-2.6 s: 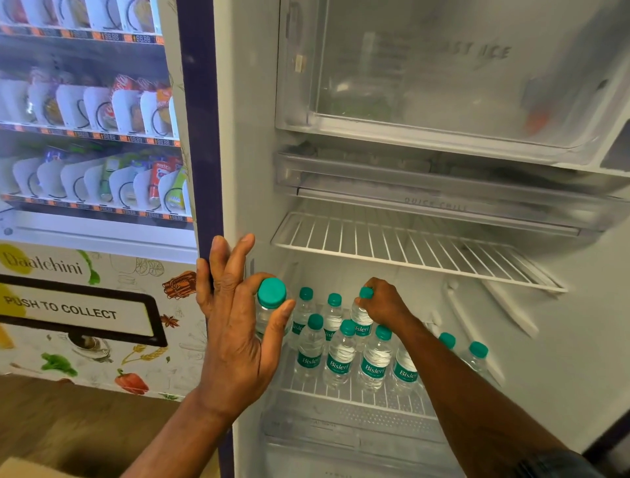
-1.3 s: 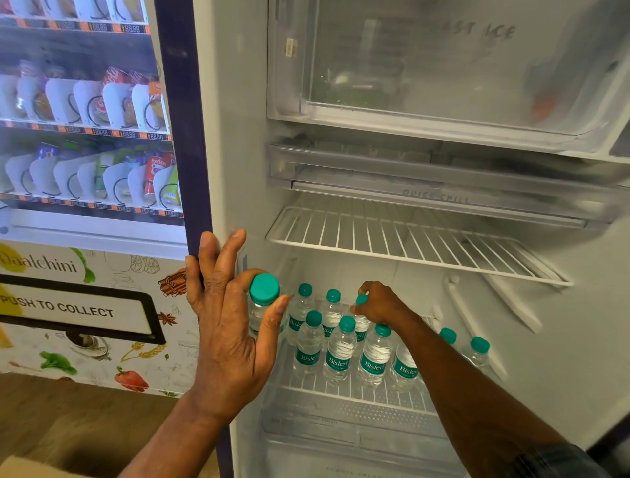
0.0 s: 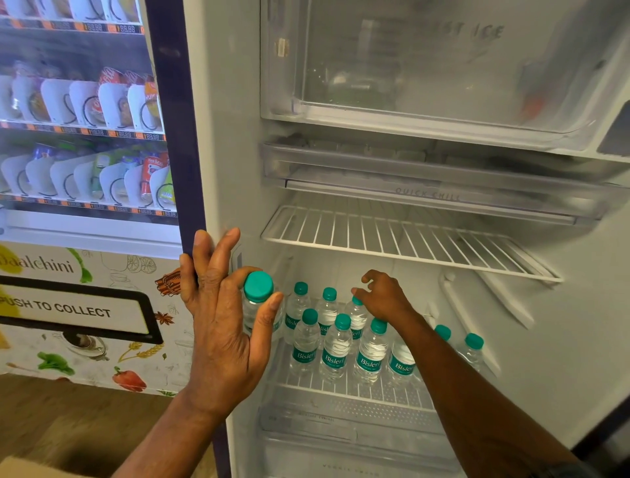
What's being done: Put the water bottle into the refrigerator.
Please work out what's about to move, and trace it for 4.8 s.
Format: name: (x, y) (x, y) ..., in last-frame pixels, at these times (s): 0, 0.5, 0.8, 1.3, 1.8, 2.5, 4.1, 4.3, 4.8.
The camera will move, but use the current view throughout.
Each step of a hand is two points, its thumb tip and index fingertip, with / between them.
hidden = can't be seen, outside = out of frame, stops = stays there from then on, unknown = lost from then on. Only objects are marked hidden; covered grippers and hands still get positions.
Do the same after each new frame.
small water bottle with teal cap: (258, 307) (265, 306) (277, 315) (306, 338) (328, 286) (337, 252) hidden hidden hidden
left hand: (273, 282)/(261, 261) (282, 287)/(267, 268) (290, 290)/(279, 275) (249, 277)/(231, 233) (234, 248)/(191, 209) (237, 247)/(196, 211) unknown
right hand: (353, 287)/(363, 279) (312, 333)/(314, 288) (267, 344)/(285, 286) (309, 305)/(309, 304) (330, 250)/(325, 265) (353, 235)/(352, 236) unknown

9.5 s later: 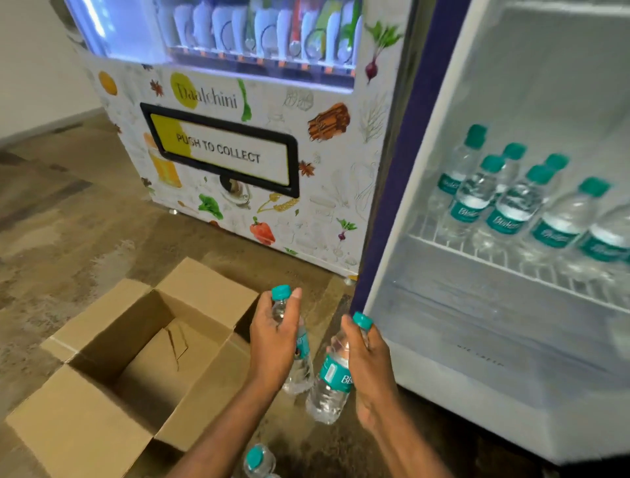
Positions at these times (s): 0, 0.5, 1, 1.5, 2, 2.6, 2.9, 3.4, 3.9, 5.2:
small water bottle with teal cap: (338, 370) (461, 287) outside outside outside (607, 95) (604, 88) (547, 103) (517, 129) (493, 153)
small water bottle with teal cap: (292, 340) (396, 211) outside outside outside outside (533, 12) (516, 37) (516, 34) (528, 18)
left hand: (298, 293)/(295, 304) (431, 187)/(411, 178) outside outside outside outside outside outside/(510, 8) outside/(513, 5) outside
right hand: (348, 315)/(347, 322) (467, 218)/(458, 217) outside/(614, 108) outside/(608, 111) outside outside outside (556, 68)/(567, 75) (517, 95)/(534, 99) (486, 135)/(508, 132)

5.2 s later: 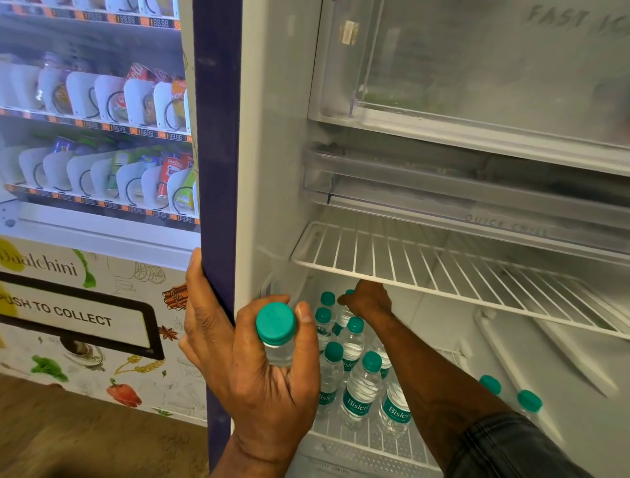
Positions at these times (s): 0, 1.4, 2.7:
small water bottle with teal cap: (345, 312) (360, 315) (360, 315)
small water bottle with teal cap: (279, 348) (274, 350) (339, 380)
left hand: (300, 305)/(283, 294) (300, 311)/(287, 298) (271, 288)/(246, 236)
right hand: (337, 298)/(355, 292) (305, 382)/(303, 316) (354, 349)/(332, 352)

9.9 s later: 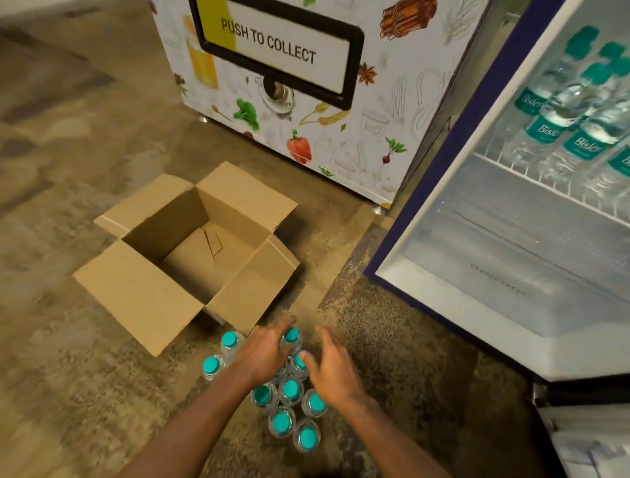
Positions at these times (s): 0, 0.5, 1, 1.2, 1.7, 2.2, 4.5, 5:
small water bottle with teal cap: (299, 366) (301, 364) (316, 350) (348, 323) (519, 211) outside hidden hidden
small water bottle with teal cap: (290, 341) (292, 339) (300, 331) (324, 304) (467, 174) outside hidden hidden
left hand: (293, 343)/(294, 313) (297, 338)/(298, 318) (308, 327)/(304, 313) (333, 300)/(330, 292) (468, 162)/(465, 141) outside unknown
right hand: (302, 351)/(318, 323) (291, 365)/(299, 342) (310, 342)/(316, 330) (347, 312)/(352, 302) (529, 193)/(517, 186) outside unknown

